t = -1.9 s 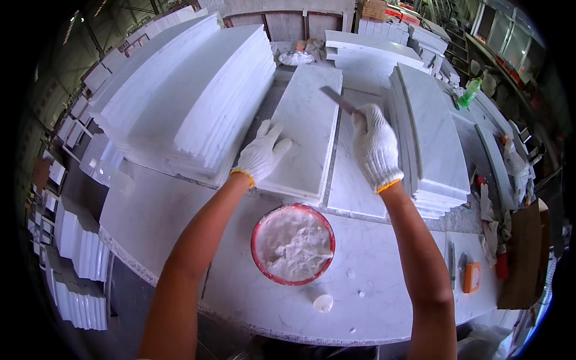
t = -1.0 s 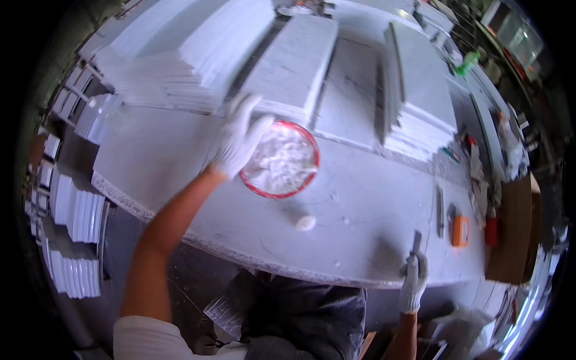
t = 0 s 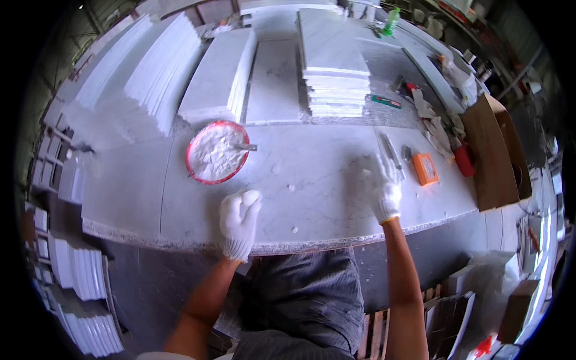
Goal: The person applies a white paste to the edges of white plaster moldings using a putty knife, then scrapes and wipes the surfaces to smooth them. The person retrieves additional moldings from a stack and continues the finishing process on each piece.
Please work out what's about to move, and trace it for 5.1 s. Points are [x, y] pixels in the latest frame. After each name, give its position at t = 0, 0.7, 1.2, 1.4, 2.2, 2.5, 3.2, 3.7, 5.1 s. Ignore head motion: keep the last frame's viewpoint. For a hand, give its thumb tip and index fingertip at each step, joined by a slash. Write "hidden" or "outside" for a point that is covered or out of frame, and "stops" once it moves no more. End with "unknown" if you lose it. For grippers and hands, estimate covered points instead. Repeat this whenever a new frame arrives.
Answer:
small white glue bottle: [251, 196] [198, 212] [199, 210] [200, 210] [201, 207] [196, 213] [134, 247] [166, 233] [241, 233]
spare white cotton glove: [438, 138] [438, 138] [441, 136] [432, 112] [316, 140] [264, 181] [204, 236] [299, 200] [467, 204]
left hand: [257, 204]/[252, 197] [211, 203]/[208, 200] [241, 188]/[238, 184] [231, 193]/[227, 189] [207, 211]/[204, 209] [205, 216]/[200, 213] [142, 259]/[130, 251] [166, 245]/[168, 227] [238, 243]/[231, 220]
right hand: [362, 173]/[372, 157] [440, 144]/[444, 135] [442, 146]/[445, 148] [425, 130]/[430, 128] [317, 156]/[318, 144] [272, 191]/[266, 177] [215, 250]/[205, 234] [307, 216]/[305, 205] [470, 212]/[469, 203]

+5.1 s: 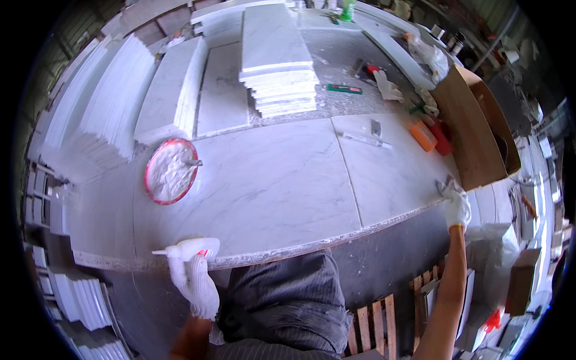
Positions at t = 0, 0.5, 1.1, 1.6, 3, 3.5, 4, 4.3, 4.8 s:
small white glue bottle: [194, 248] [201, 258] [208, 256] [191, 258] [114, 286] [150, 270] [242, 146] stops
spare white cotton glove: [448, 189] [403, 177] [373, 130] [369, 122] [273, 191] [289, 216] [210, 258] [296, 233] [261, 260]
white marker pen: [364, 139] [364, 139] [348, 137] [316, 115] stops
small grey metal piece: [376, 129] [376, 129] [370, 121] hidden hidden [377, 114] stops
left hand: [195, 257]/[187, 235] [207, 266]/[205, 251] [216, 263]/[210, 254] [206, 265]/[201, 255] [121, 296]/[110, 281] [160, 275]/[158, 266] [245, 150]/[241, 146] [243, 149]/[234, 145] [245, 155]/[231, 140]
right hand: [452, 197]/[451, 187] [405, 192]/[402, 181] [378, 145]/[374, 135] [371, 132]/[367, 123] [263, 213]/[255, 198] [303, 237]/[298, 220] [222, 273]/[212, 261] [312, 254]/[308, 242] [268, 281]/[261, 266]

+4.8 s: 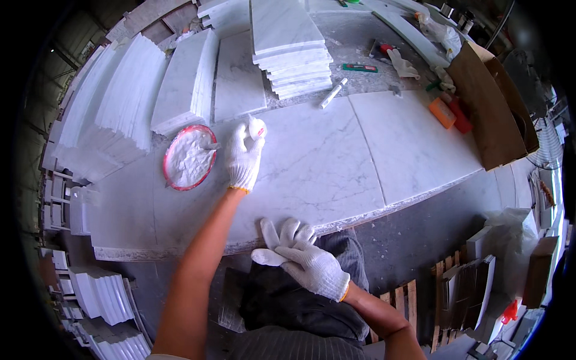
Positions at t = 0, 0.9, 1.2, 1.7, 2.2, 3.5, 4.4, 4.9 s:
spare white cotton glove: [284, 241] [316, 211] [208, 225] [155, 228] [118, 220] [190, 250] [281, 219] [299, 207]
left hand: [264, 137]/[249, 123] [306, 230]/[313, 213] [211, 245]/[209, 230] [162, 235]/[161, 221] [123, 219]/[118, 210] [188, 260]/[196, 246] [274, 228]/[289, 217] [297, 221]/[311, 208]
right hand: [291, 263]/[284, 248] [328, 237]/[325, 213] [358, 207]/[356, 192] [352, 208]/[347, 198] [344, 219]/[338, 208] [334, 267]/[330, 262] [369, 255]/[370, 240] [370, 222]/[374, 204]

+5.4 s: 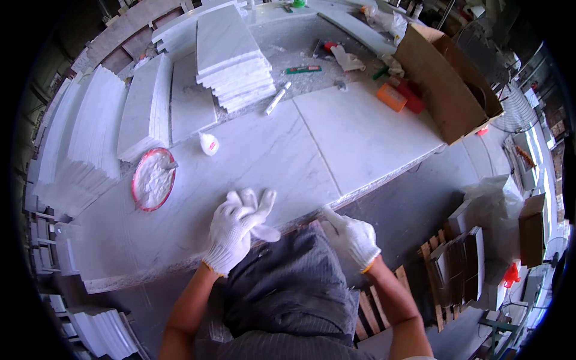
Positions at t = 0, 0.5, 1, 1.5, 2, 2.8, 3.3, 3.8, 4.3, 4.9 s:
metal putty knife: [170, 166] [170, 166] [170, 166] [168, 167] [327, 178] [326, 187] [342, 218] [343, 202] [312, 148] [295, 142]
spare white cotton glove: [256, 211] [318, 197] [235, 218] [238, 223] [230, 216] [231, 213] [258, 182] [255, 155] [254, 224] [196, 220]
left hand: [253, 226]/[264, 215] [318, 212]/[333, 194] [232, 231]/[241, 220] [237, 234]/[238, 217] [231, 231]/[235, 218] [229, 229]/[235, 216] [258, 202]/[267, 199] [260, 167]/[268, 154] [249, 231]/[254, 224] [194, 235]/[194, 223]
right hand: [328, 226]/[327, 212] [333, 270]/[329, 260] [301, 201]/[300, 197] [181, 168]/[180, 158] [337, 193]/[337, 179] [338, 205]/[333, 191] [352, 238]/[352, 221] [350, 226]/[354, 208] [323, 161]/[323, 148] [310, 161]/[306, 145]

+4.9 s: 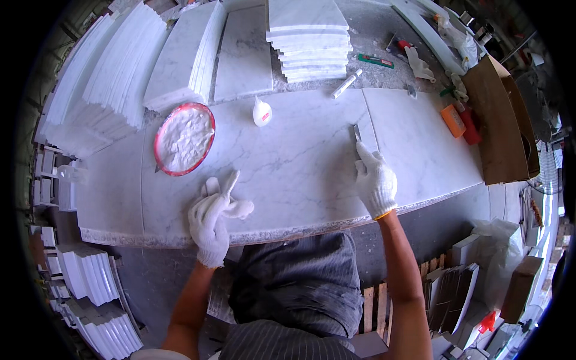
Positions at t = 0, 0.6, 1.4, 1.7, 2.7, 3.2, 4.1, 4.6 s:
metal putty knife: [357, 137] [361, 134] [367, 125] [371, 119] [319, 168] [295, 170] [280, 205] [249, 205]
spare white cotton glove: [227, 195] [226, 195] [225, 196] [228, 195] [225, 196] [229, 196] [218, 196] [208, 188]
left hand: [220, 212]/[223, 199] [221, 211]/[222, 198] [220, 213]/[222, 199] [220, 212]/[224, 198] [220, 212]/[224, 198] [220, 211]/[225, 197] [209, 213]/[210, 199] [200, 210]/[194, 194]
right hand: [366, 161]/[366, 143] [375, 146]/[379, 143] [380, 143]/[376, 125] [380, 141]/[375, 122] [339, 182]/[332, 162] [321, 179]/[312, 162] [302, 213]/[284, 195] [271, 213]/[254, 197]

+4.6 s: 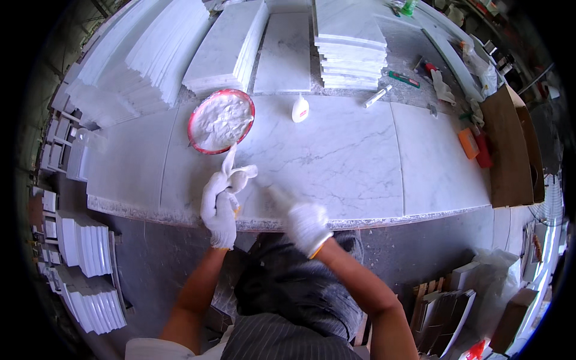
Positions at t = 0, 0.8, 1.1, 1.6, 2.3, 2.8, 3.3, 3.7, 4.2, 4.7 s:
metal putty knife: [275, 193] [339, 164] [458, 176] [450, 146] [411, 132] [408, 126] [402, 125] [416, 134] [419, 127] [400, 137]
spare white cotton glove: [236, 173] [228, 172] [257, 182] stops
left hand: [224, 193]/[221, 176] [212, 194]/[211, 174] [242, 195]/[249, 182] stops
right hand: [293, 205]/[280, 187] [349, 193]/[346, 167] [457, 185]/[461, 176] [444, 153]/[446, 147] [420, 146]/[417, 134] [417, 139]/[414, 127] [413, 140]/[409, 129] [426, 150]/[423, 139] [427, 142]/[425, 130] [416, 149]/[412, 135]

